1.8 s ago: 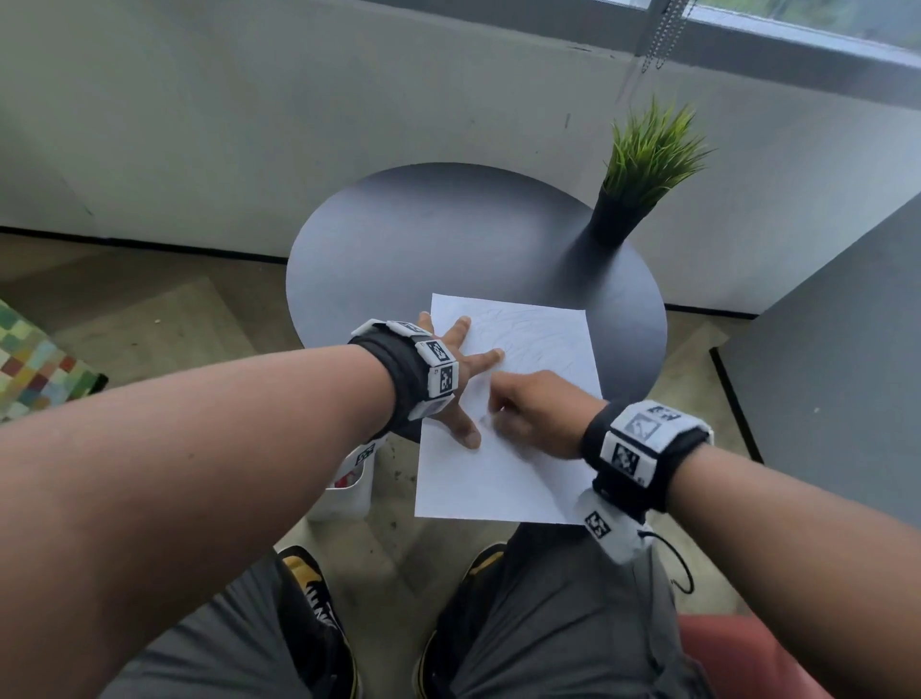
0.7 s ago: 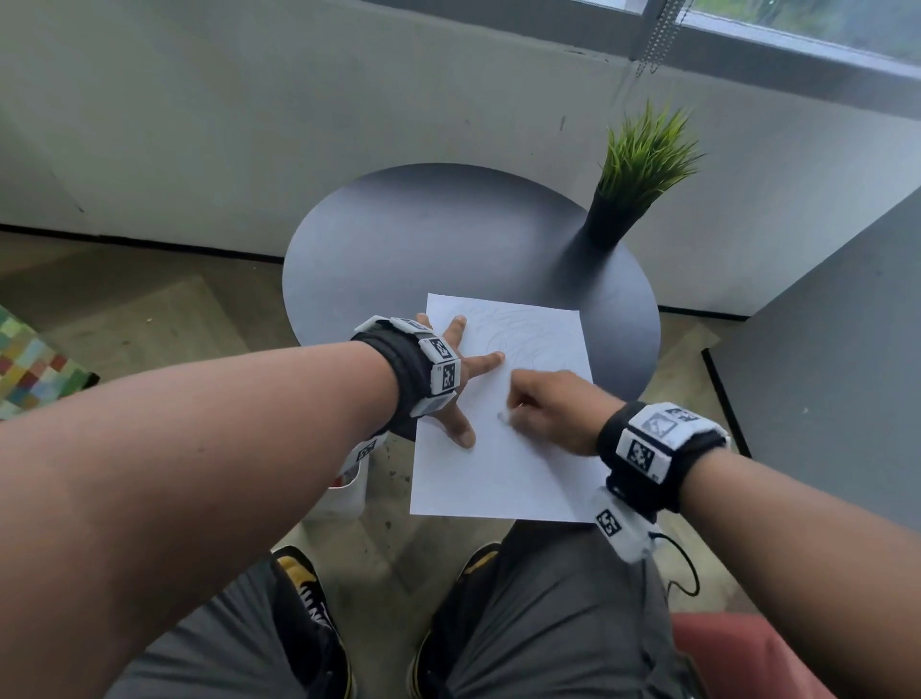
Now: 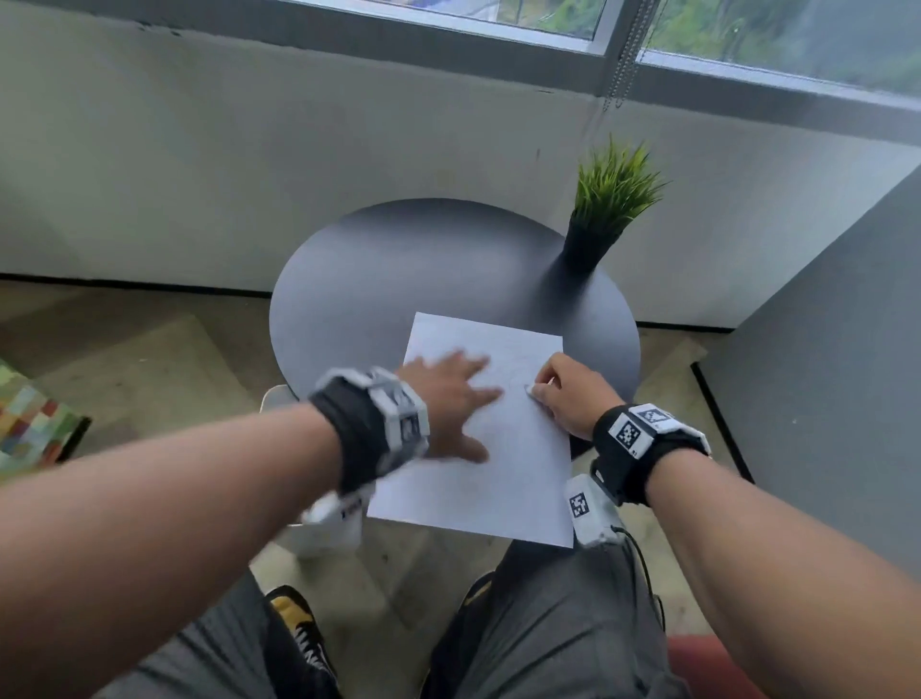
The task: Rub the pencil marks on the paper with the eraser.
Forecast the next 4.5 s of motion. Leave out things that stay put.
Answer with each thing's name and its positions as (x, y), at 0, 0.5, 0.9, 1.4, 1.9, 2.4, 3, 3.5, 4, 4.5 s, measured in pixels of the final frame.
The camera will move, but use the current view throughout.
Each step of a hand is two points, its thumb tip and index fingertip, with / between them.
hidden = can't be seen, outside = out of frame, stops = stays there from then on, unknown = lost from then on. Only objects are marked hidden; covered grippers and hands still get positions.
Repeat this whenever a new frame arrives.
white sheet of paper: (479, 424) (481, 419) (481, 419) (481, 419) (481, 419) (481, 419) (482, 417) (459, 434) stops
small white eraser: (530, 389) (528, 387) (529, 386) (530, 386) (529, 387) (529, 387) (529, 385) (527, 392) (489, 430) (504, 387)
left hand: (487, 458)/(502, 391) (486, 465)/(448, 393) (467, 433)/(429, 371) (470, 451)/(453, 385) (509, 522)/(525, 442) (551, 536)/(549, 454) (470, 417)/(451, 363) (458, 433)/(452, 365) (475, 473)/(493, 372) (477, 471)/(487, 368)
right hand: (531, 389)/(543, 390) (534, 385)/(543, 389) (533, 384)/(542, 389) (532, 383)/(542, 388) (532, 384)/(543, 388) (533, 384)/(543, 388) (534, 383)/(542, 386) (528, 390)/(535, 389) (494, 425)/(500, 422) (508, 383)/(513, 382)

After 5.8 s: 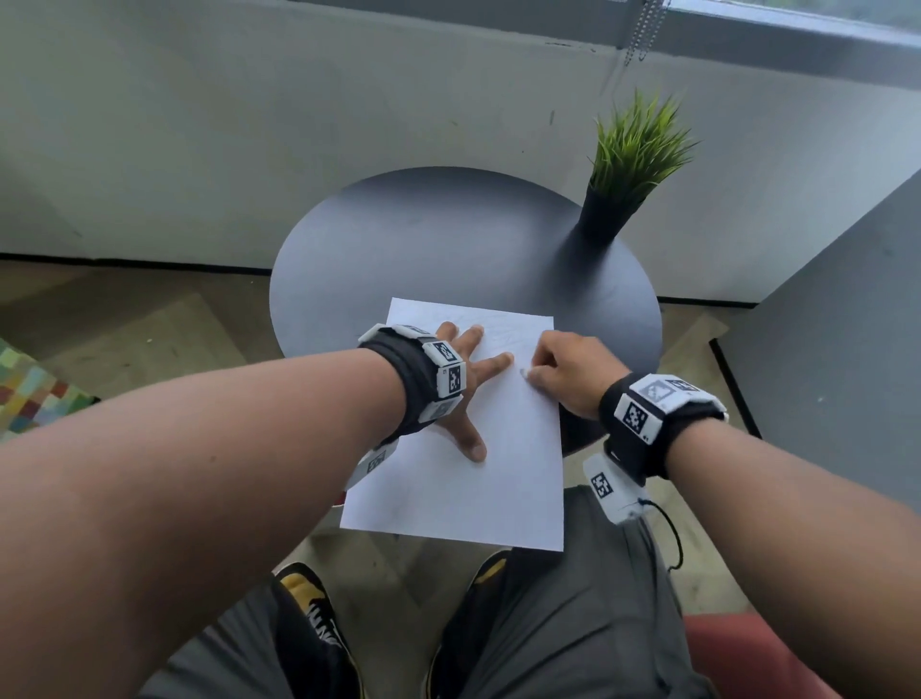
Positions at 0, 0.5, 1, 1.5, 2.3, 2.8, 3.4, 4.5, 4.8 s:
white sheet of paper: (463, 418) (457, 417) (459, 418) (461, 417) (461, 417) (477, 437) (479, 439) (483, 437) (486, 437)
small white eraser: (527, 375) (502, 398) (494, 432) (523, 398) (520, 394) (485, 414) (502, 376) (500, 378) (487, 389)
left hand: (478, 457)/(506, 351) (464, 458)/(503, 352) (489, 457)/(497, 363) (491, 457)/(520, 355) (494, 459)/(516, 357) (478, 456)/(492, 354) (483, 455)/(480, 345) stops
right hand: (530, 369)/(539, 369) (505, 396)/(513, 394) (500, 426)/(506, 420) (528, 397)/(535, 393) (522, 393)/(529, 389) (490, 412)/(497, 406) (506, 375)/(514, 371) (503, 376)/(513, 374) (491, 383)/(497, 380)

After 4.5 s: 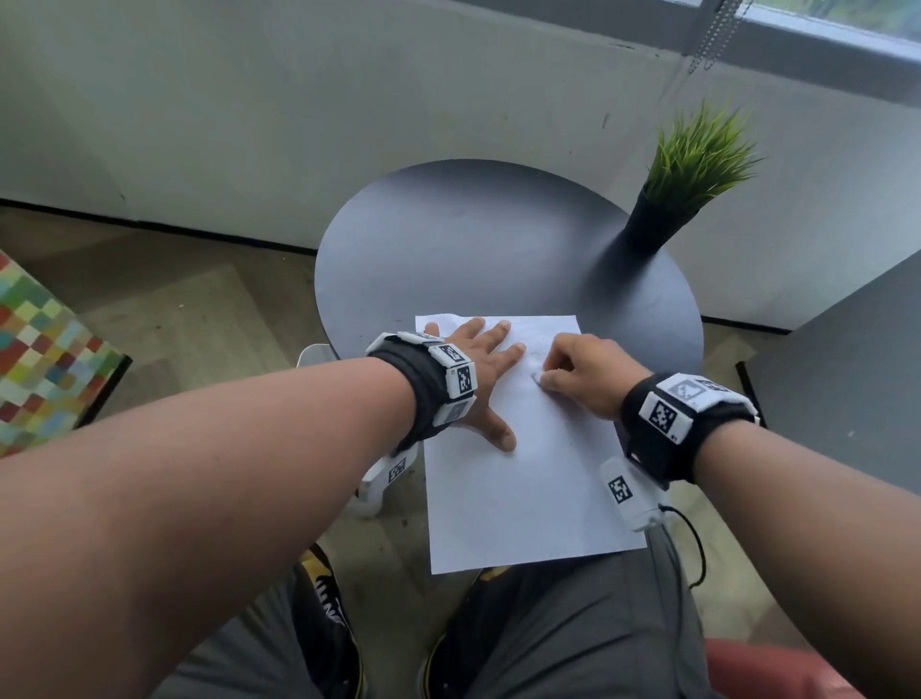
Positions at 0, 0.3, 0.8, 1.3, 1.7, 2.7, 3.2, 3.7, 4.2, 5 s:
white sheet of paper: (515, 435) (519, 435) (522, 438) (521, 437) (521, 438) (546, 449) stops
small white eraser: (538, 378) (525, 387) (499, 405) (538, 359) (513, 394) (507, 410) (506, 414) (530, 364) (499, 424) (521, 392)
right hand: (541, 376)/(552, 375) (529, 382)/(535, 379) (510, 400)/(505, 395) (542, 354)/(551, 353) (519, 390)/(525, 387) (513, 407)/(521, 402) (515, 411)/(519, 406) (535, 360)/(543, 358) (506, 418)/(507, 412) (521, 390)/(530, 387)

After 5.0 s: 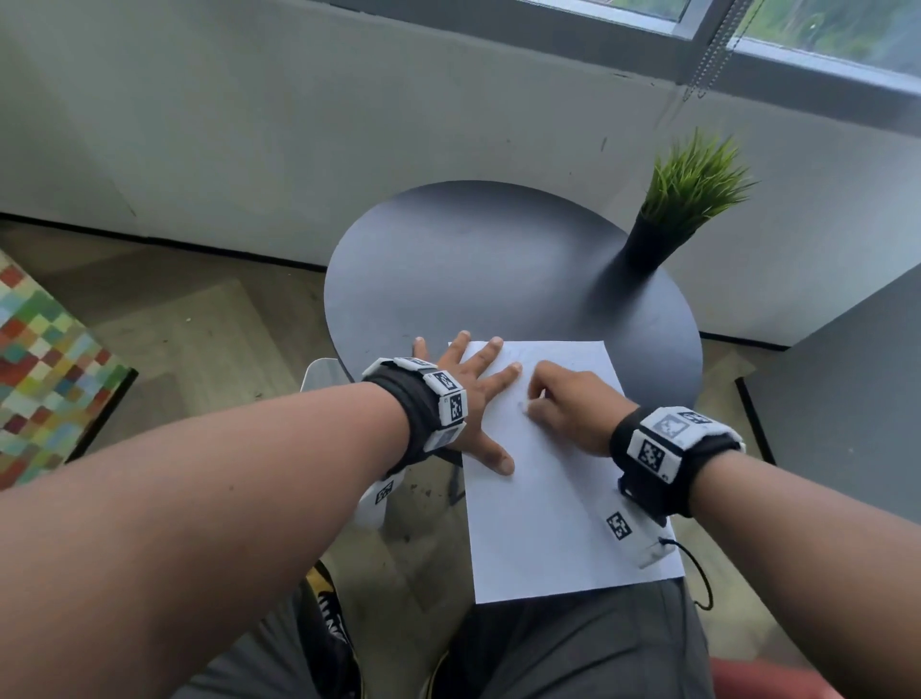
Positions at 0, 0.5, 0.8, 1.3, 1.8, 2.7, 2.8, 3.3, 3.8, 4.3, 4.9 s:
white sheet of paper: (551, 461) (564, 455) (563, 455) (563, 454) (563, 454) (560, 454) (562, 454) (563, 456) (568, 409) stops
small white eraser: (525, 406) (487, 430) (484, 424) (500, 400) (511, 390) (473, 396) (502, 369) (483, 425) (507, 369) (514, 399) (514, 422)
left hand: (516, 469)/(517, 363) (493, 463)/(487, 356) (493, 464)/(489, 356) (491, 466)/(493, 355) (491, 465)/(493, 354) (490, 466)/(484, 351) (490, 464)/(482, 348) (491, 465)/(483, 346) (502, 453)/(496, 369) (495, 464)/(494, 369) (493, 464)/(500, 365)
right hand: (526, 404)/(535, 402) (493, 424)/(498, 422) (489, 419)/(494, 416) (505, 400)/(506, 397) (516, 387)/(522, 386) (481, 394)/(486, 394) (507, 367)/(516, 368) (492, 417)/(498, 416) (511, 365)/(520, 362) (516, 398)/(526, 396) (519, 420)/(527, 417)

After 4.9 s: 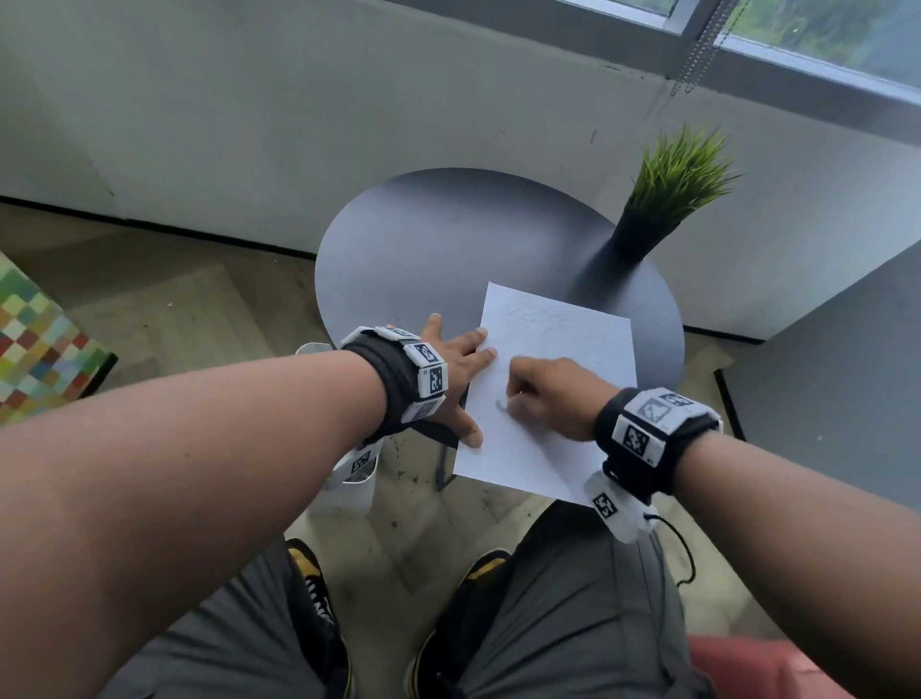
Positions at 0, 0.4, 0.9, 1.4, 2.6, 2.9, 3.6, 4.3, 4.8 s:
white sheet of paper: (554, 395) (553, 397) (550, 407) (558, 470) (561, 416) stops
small white eraser: (504, 404) (511, 383) (541, 378) (537, 434) (450, 397) (462, 389) (483, 384) (485, 387) (485, 414)
left hand: (482, 444)/(490, 349) (483, 447)/(490, 350) (498, 444)/(482, 377) (486, 408)/(488, 363) (456, 438)/(494, 340) stops
right hand: (508, 401)/(516, 399) (513, 380)/(525, 379) (544, 377)/(555, 372) (542, 432)/(546, 429) (457, 399)/(453, 392) (470, 387)/(464, 382) (488, 381)/(491, 380) (492, 383)/(491, 380) (493, 410)/(495, 406)

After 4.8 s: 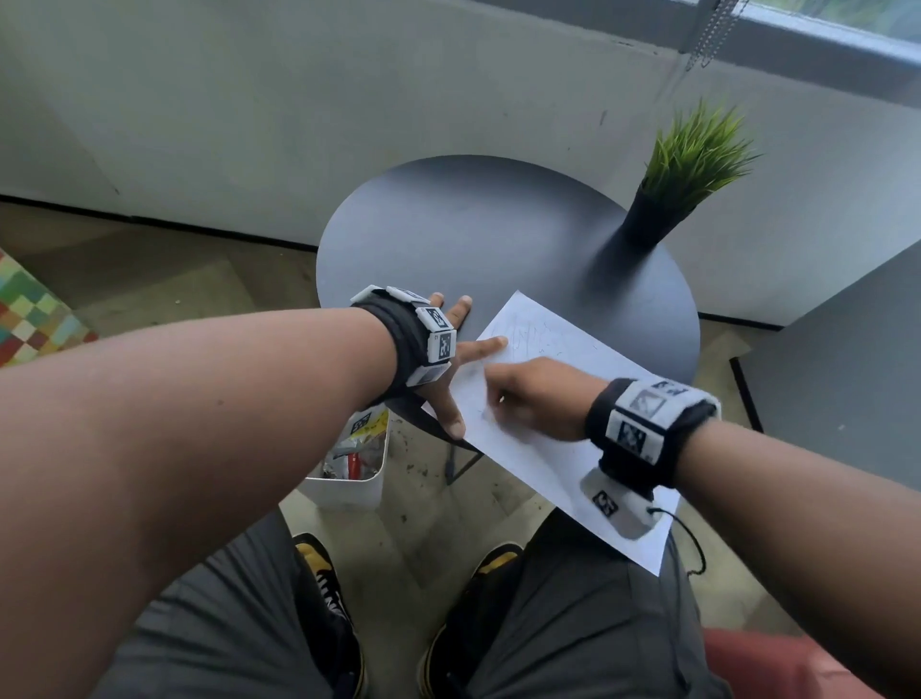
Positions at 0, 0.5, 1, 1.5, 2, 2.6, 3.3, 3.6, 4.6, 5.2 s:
white sheet of paper: (571, 417) (541, 456) (539, 456) (539, 454) (540, 456) (540, 454) (536, 455) (522, 471) (501, 487) (501, 487)
small white eraser: (492, 412) (519, 362) (492, 379) (479, 379) (510, 364) (508, 390) (488, 409) (516, 376) (489, 370) (483, 396)
left hand: (463, 437)/(504, 334) (486, 437)/(502, 339) (488, 437)/(504, 334) (486, 440)/(501, 336) (484, 437)/(501, 332) (486, 438)/(503, 330) (486, 440)/(502, 332) (505, 410)/(488, 343) (507, 437)/(521, 333) (500, 436)/(516, 332)
right hand: (501, 407)/(502, 403) (520, 358)/(530, 355) (498, 370)/(498, 366) (485, 373)/(490, 373) (515, 360)/(521, 359) (514, 386)/(518, 385) (497, 401)/(504, 398) (516, 371)/(529, 370) (500, 371)/(502, 379) (491, 390)/(493, 390)

